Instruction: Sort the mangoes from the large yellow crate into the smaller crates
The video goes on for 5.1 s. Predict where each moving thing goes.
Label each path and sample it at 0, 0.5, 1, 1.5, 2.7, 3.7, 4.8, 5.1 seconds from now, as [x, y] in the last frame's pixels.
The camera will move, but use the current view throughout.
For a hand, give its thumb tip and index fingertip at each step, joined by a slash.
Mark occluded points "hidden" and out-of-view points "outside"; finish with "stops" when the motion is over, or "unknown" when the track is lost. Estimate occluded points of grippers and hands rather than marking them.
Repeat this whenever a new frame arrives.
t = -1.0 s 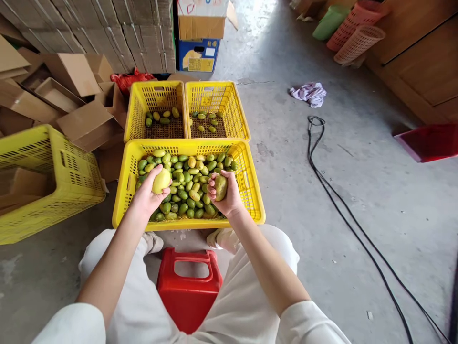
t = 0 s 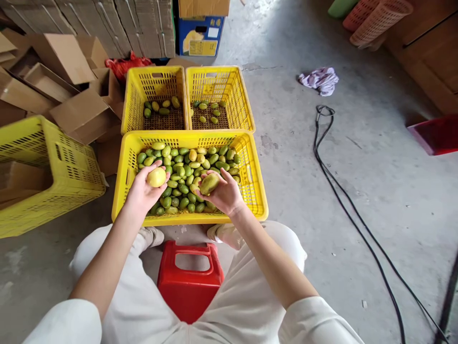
smooth yellow mango: [157, 177] [163, 178] [165, 182] [160, 181] [161, 180] [167, 184] [170, 172] [169, 171]
left hand: [159, 165]/[157, 164] [162, 169]/[165, 164] [174, 169]/[173, 168] [169, 166]/[167, 168] [166, 163]/[165, 169] [167, 168]/[171, 172] [170, 165]/[163, 162] [164, 157]/[164, 158]
right hand: [215, 165]/[211, 173] [213, 180]/[209, 173] [204, 178]/[205, 177] [206, 170]/[194, 172] [194, 184]/[201, 175] [200, 176]/[201, 174] [207, 171]/[200, 169] [215, 165]/[198, 166]

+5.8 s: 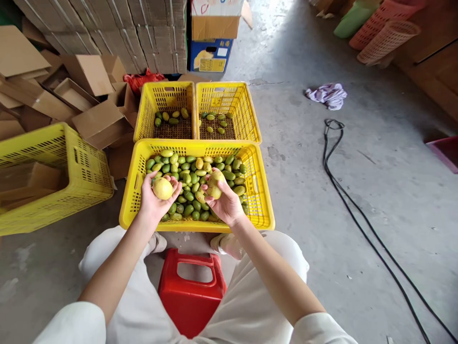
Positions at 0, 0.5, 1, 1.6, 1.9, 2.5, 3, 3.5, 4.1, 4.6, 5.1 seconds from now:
smooth yellow mango: [162, 188] [169, 187] [170, 188] [171, 188] [173, 187] [179, 179] [173, 183] [178, 181] [173, 183] stops
blemished yellow-green mango: [215, 183] [213, 185] [220, 193] [213, 187] [215, 187] [211, 181] [217, 192] [213, 183] [219, 188] [220, 190] [212, 186]
left hand: [161, 169]/[160, 175] [170, 168]/[165, 173] [172, 176]/[168, 174] [174, 179]/[170, 179] [176, 177]/[172, 176] [177, 174]/[173, 174] [172, 178]/[177, 175] [176, 176]/[177, 177] [175, 172]/[178, 175] [172, 174]/[174, 176] [171, 174]/[174, 177]
right hand: [215, 181]/[212, 167] [219, 174]/[217, 173] [215, 180]/[216, 181] [213, 174]/[210, 176] [214, 172]/[211, 179] [215, 176]/[216, 175] [212, 176]/[215, 178] [210, 177]/[213, 172] [219, 168]/[215, 179] [218, 168]/[214, 178] [214, 167]/[209, 176]

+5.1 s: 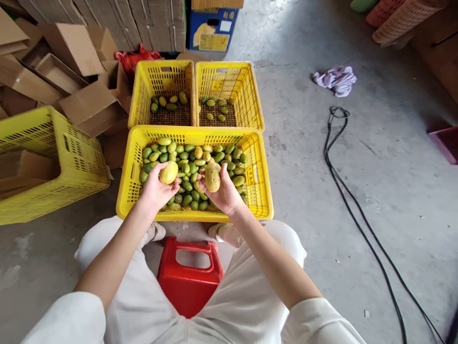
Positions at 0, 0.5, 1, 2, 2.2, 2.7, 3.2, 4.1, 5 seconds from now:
smooth yellow mango: [168, 172] [169, 171] [169, 170] [174, 167] [178, 166] [167, 177] [171, 177] [162, 172] [150, 162]
blemished yellow-green mango: [213, 176] [218, 181] [217, 178] [208, 174] [206, 176] [216, 185] [214, 181] [219, 174] [224, 175]
left hand: [168, 163]/[172, 165] [169, 162]/[173, 165] [165, 163]/[175, 163] [175, 155]/[172, 159] [177, 160]/[174, 161] [170, 156]/[172, 161] [177, 157]/[170, 164] [162, 153]/[164, 158] [152, 143]/[151, 154]
right hand: [215, 155]/[209, 165] [217, 155]/[212, 171] [219, 156]/[211, 170] [207, 165]/[212, 164] [208, 172]/[214, 166] [207, 163]/[212, 171] [210, 165]/[209, 168] [218, 162]/[214, 168] [222, 160]/[226, 163]

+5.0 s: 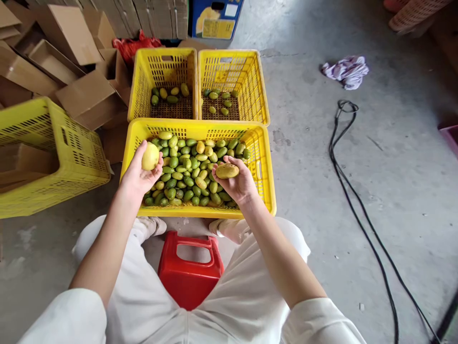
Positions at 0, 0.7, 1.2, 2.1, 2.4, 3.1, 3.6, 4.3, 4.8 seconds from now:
smooth yellow mango: [150, 157] [153, 159] [154, 150] [165, 159] [170, 162] [168, 164] [159, 164] [164, 155] [163, 161]
blemished yellow-green mango: [227, 171] [218, 175] [235, 166] [212, 175] [205, 187] [212, 171] [214, 178] [217, 178] [219, 173]
left hand: [152, 136]/[151, 148] [158, 147]/[151, 147] [157, 140]/[150, 143] [176, 149]/[165, 150] [178, 150]/[168, 155] [174, 154]/[168, 152] [164, 156]/[158, 153] [166, 147]/[159, 150] [170, 139]/[163, 149]
right hand: [225, 155]/[229, 159] [215, 165]/[220, 163] [233, 155]/[233, 152] [215, 162]/[213, 161] [196, 175]/[198, 176] [208, 160]/[213, 159] [213, 164]/[219, 166] [215, 168]/[214, 164] [217, 160]/[213, 162]

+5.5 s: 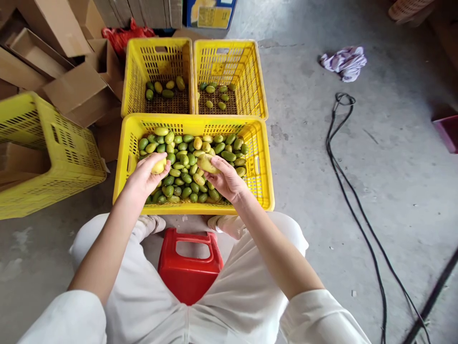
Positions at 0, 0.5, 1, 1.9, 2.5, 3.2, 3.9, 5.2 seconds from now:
smooth yellow mango: [158, 164] [162, 165] [162, 161] [161, 157] [174, 156] [170, 158] [168, 155] [173, 160]
blemished yellow-green mango: [208, 163] [221, 162] [225, 165] [216, 170] [202, 180] [206, 170] [201, 161] [209, 175]
left hand: [168, 150]/[157, 151] [170, 143]/[163, 150] [170, 156]/[160, 153] [160, 149]/[165, 151] [175, 153]/[167, 154] [171, 151]/[172, 151] [169, 151]/[167, 151] [184, 154]/[172, 152]
right hand: [206, 156]/[214, 157] [224, 146]/[216, 152] [223, 141]/[221, 157] [214, 159]/[215, 157] [189, 173]/[198, 167] [202, 160]/[202, 156] [197, 157]/[206, 155] [203, 164]/[210, 164]

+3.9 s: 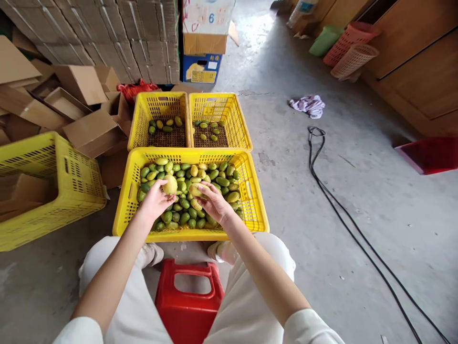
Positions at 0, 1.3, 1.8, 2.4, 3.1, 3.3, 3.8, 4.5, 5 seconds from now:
smooth yellow mango: [169, 184] [174, 189] [173, 189] [170, 195] [173, 190] [172, 191] [170, 188] [187, 218] [185, 133]
blemished yellow-green mango: [198, 189] [205, 201] [204, 198] [200, 197] [202, 195] [200, 194] [204, 198] [210, 208] [217, 138]
left hand: [170, 181]/[168, 181] [183, 184]/[173, 182] [173, 186]/[176, 179] [181, 192]/[173, 185] [184, 184]/[174, 185] [181, 182]/[176, 183] [170, 183]/[172, 184] [188, 212]/[192, 213] [176, 136]/[182, 140]
right hand: [194, 186]/[201, 184] [199, 192]/[205, 191] [201, 189]/[201, 188] [198, 184]/[196, 190] [197, 182]/[199, 187] [194, 187]/[198, 185] [201, 193]/[210, 189] [205, 198]/[212, 199] [232, 142]/[229, 143]

